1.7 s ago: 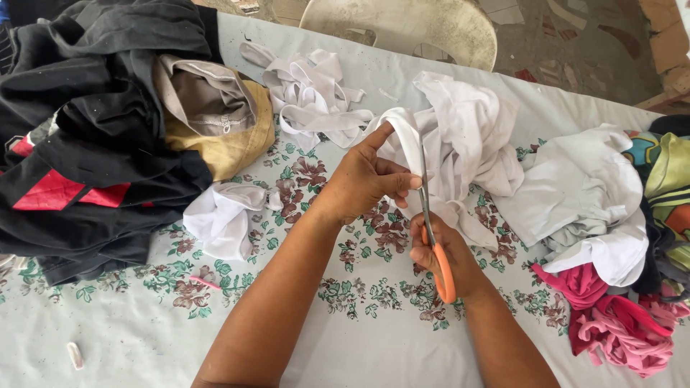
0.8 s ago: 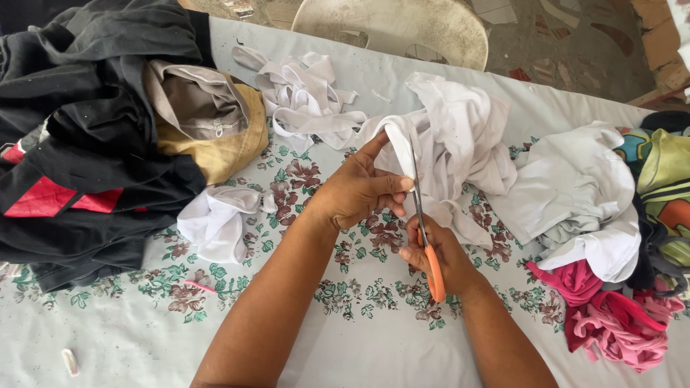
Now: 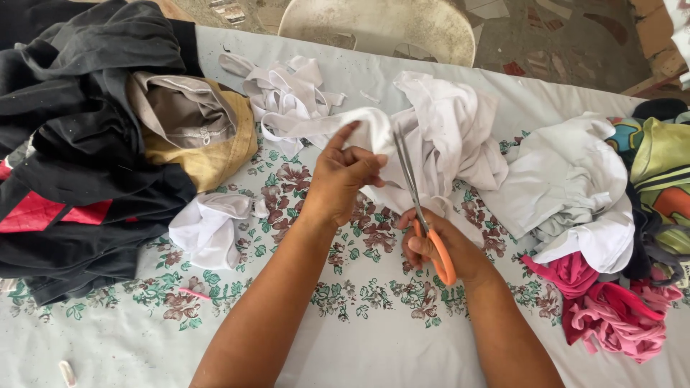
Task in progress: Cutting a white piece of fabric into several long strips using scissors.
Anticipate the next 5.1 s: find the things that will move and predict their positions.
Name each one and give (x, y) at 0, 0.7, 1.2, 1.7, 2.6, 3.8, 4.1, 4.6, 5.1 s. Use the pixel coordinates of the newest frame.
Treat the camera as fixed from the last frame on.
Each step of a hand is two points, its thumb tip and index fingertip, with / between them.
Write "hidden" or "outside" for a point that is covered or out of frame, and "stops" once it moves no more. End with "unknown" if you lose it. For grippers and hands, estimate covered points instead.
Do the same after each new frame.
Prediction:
orange-handled scissors: (419, 213) (489, 193) (494, 200) (492, 205) (493, 201) (491, 198) (492, 206) (478, 198) (422, 224)
left hand: (379, 159)/(359, 123) (436, 206)/(401, 151) (428, 199)/(416, 166) (430, 201)/(417, 173) (431, 211)/(422, 180) (434, 242)/(388, 242) (442, 204)/(427, 216) (419, 213)/(426, 178) (369, 163)/(354, 144)
right hand: (409, 241)/(402, 227) (447, 201)/(462, 185) (448, 206)/(466, 191) (444, 204)/(467, 197) (443, 207)/(466, 197) (445, 207)/(464, 195) (444, 204)/(470, 199) (435, 208)/(451, 195) (424, 266)/(400, 223)

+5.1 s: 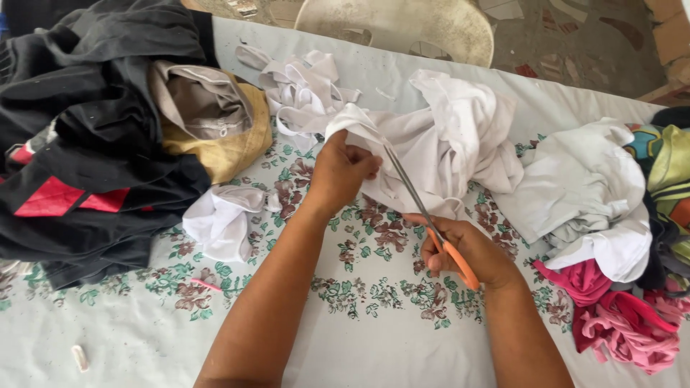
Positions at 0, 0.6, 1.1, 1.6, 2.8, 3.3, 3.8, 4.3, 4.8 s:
orange-handled scissors: (430, 222) (430, 225) (429, 229) (430, 227) (522, 187) (458, 218) (524, 187) (468, 202) (485, 215)
long white fabric strip: hidden hidden hidden hidden hidden (422, 214) (389, 158) (413, 208) (424, 191)
left hand: (379, 159)/(364, 140) (374, 156)/(367, 135) (387, 170)/(384, 154) (370, 161)/(354, 139) (347, 131)/(361, 129) (436, 241)/(452, 214) (288, 113)/(292, 103) (354, 178)/(370, 129) (390, 197)/(389, 181)
right hand: (431, 263)/(408, 220) (430, 250)/(412, 229) (417, 257)/(404, 224) (433, 256)/(413, 240) (485, 200)/(496, 187) (443, 258)/(438, 226) (494, 200)/(500, 189) (434, 215)/(448, 198) (451, 203)/(476, 197)

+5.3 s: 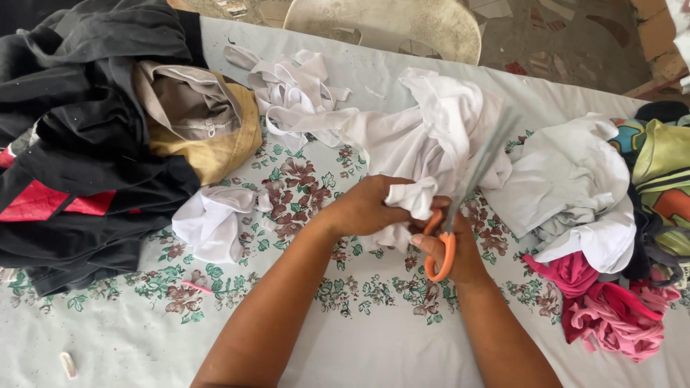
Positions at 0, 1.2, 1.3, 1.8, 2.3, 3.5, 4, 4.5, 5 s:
orange-handled scissors: (452, 213) (468, 197) (469, 195) (483, 184) (489, 193) (531, 202) (546, 207) (543, 208) (528, 196)
large white fabric piece: (433, 135) (432, 139) (432, 139) (431, 137) (437, 141) (437, 152) (436, 157) (438, 156) (434, 152)
long white fabric strip: (408, 205) (318, 121) (302, 110) (293, 117) stops
left hand: (410, 219)/(424, 191) (342, 166)/(344, 133) (330, 154)/(321, 111) (413, 200)/(379, 200) (379, 147)/(379, 146) (420, 215)/(411, 216) (445, 219)/(445, 220) (435, 225)/(421, 204) (411, 201)/(427, 192)
right hand: (418, 238)/(426, 210) (436, 201)/(448, 188) (436, 199)/(449, 187) (449, 194)/(467, 182) (460, 188)/(481, 188) (494, 189)/(516, 193) (515, 189)/(527, 197) (508, 188)/(528, 190) (491, 186)/(511, 180)

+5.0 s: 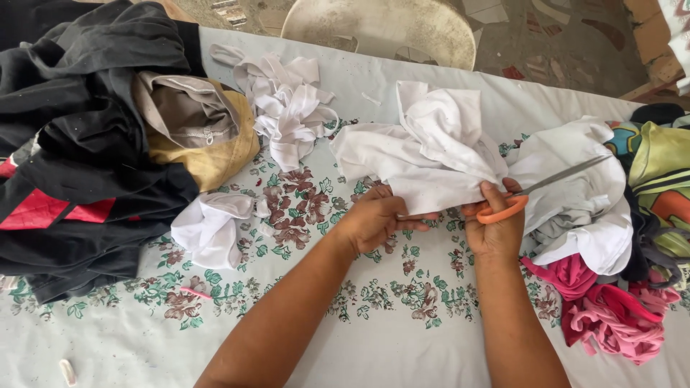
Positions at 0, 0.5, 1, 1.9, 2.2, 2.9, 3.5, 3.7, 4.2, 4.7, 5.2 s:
orange-handled scissors: (523, 193) (516, 185) (438, 218) (426, 216) (426, 216) (419, 222) (507, 146) (424, 107) (604, 79) (544, 200) (580, 92)
large white fabric piece: (429, 151) (431, 150) (421, 134) (421, 136) (419, 136) (417, 136) (400, 149) (398, 167) (449, 107) (405, 175) (441, 158)
left hand: (406, 200)/(422, 191) (432, 214)/(431, 208) (346, 159)/(365, 136) (345, 139)/(366, 145) (333, 137)/(337, 147) (331, 143)/(335, 137) (354, 174)/(378, 181) (403, 226)/(405, 220) (357, 66)/(372, 91) (334, 196)/(332, 193) (355, 215)/(364, 199)
right hand: (486, 184)/(506, 178) (475, 188)/(498, 173) (428, 240)/(425, 210) (419, 242)/(407, 216) (417, 241)/(407, 218) (425, 253)/(412, 237) (465, 164)/(489, 143) (398, 152)/(439, 116) (568, 86)/(592, 76) (507, 210)/(534, 213) (550, 109)/(570, 99)

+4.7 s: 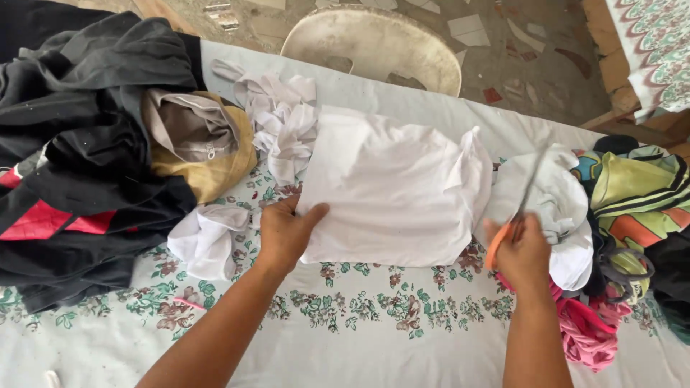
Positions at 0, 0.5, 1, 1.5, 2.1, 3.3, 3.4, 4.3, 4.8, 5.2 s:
orange-handled scissors: (515, 218) (548, 121) (449, 201) (466, 190) (490, 202) (433, 251) (436, 248) (422, 248) stops
large white fabric piece: (394, 192) (426, 175) (423, 154) (421, 167) (424, 170) (424, 144) (426, 144) (419, 147) stops
left hand: (325, 210)/(322, 206) (345, 229)/(352, 212) (365, 209)/(376, 180) (380, 187)/(392, 192) (384, 212)/(386, 196) (377, 182)/(363, 139) (381, 186)/(366, 143) (384, 195)/(363, 153) (382, 196)/(364, 160) (389, 201)/(369, 163)
right hand: (483, 226)/(507, 229) (522, 135)/(539, 127) (429, 193)/(434, 198) (441, 191)/(446, 184) (453, 204)/(476, 201) (439, 274)/(420, 264) (443, 271)/(421, 259) (421, 269)/(412, 260) (423, 269)/(415, 263) (416, 263)/(410, 260)

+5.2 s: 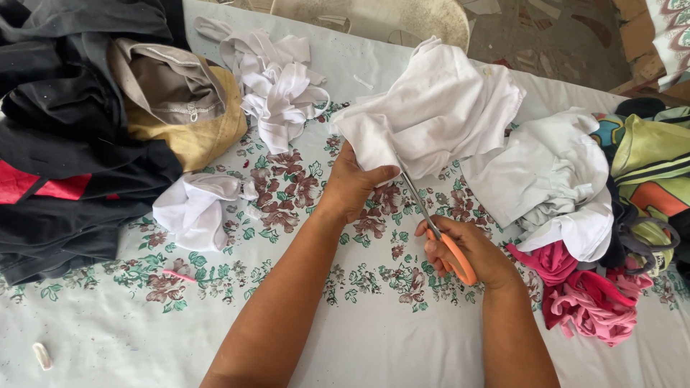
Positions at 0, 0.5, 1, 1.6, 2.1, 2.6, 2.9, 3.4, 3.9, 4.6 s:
orange-handled scissors: (430, 223) (424, 224) (417, 221) (415, 221) (416, 222) (413, 225) (415, 223) (455, 232) (438, 170) (464, 168)
left hand: (397, 172)/(375, 133) (396, 176)/(379, 139) (398, 171)/(377, 133) (389, 164)/(374, 136) (348, 137)/(350, 140) (341, 127)/(340, 134) (358, 142)/(352, 147) (332, 131)/(333, 133) (391, 180)/(391, 177) (347, 167)/(346, 155)
right hand: (425, 240)/(418, 238) (413, 240)/(407, 233) (406, 235)/(411, 241) (403, 237)/(410, 240) (401, 240)/(410, 241) (398, 239)/(406, 242) (404, 238)/(409, 242) (441, 256)/(446, 244) (402, 183)/(420, 173) (422, 175)/(440, 166)

